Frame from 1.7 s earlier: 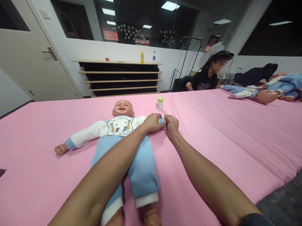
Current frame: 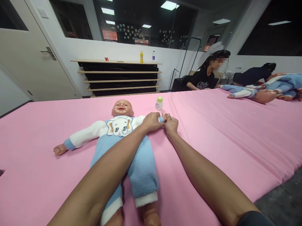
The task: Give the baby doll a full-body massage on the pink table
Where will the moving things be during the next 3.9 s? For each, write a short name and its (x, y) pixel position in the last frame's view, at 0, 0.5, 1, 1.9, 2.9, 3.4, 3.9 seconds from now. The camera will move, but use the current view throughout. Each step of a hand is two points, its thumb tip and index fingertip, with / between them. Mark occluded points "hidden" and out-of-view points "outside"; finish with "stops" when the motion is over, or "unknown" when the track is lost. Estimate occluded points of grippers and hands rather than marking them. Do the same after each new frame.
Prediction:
baby doll in blue and white elephant onesie: (122, 148) (122, 148) (121, 147) (122, 147) (123, 145) (125, 145) (116, 145)
left hand: (164, 124)/(159, 120) (163, 124)/(159, 120) (163, 125)/(159, 122) (163, 124)/(159, 120) (158, 122)/(159, 116) (70, 147)/(69, 137) unknown
right hand: (168, 113)/(164, 119) (163, 115)/(164, 119) (163, 115)/(164, 115) (168, 114)/(164, 118) (164, 118)/(165, 116) (160, 114)/(160, 109) (39, 132)/(38, 119)

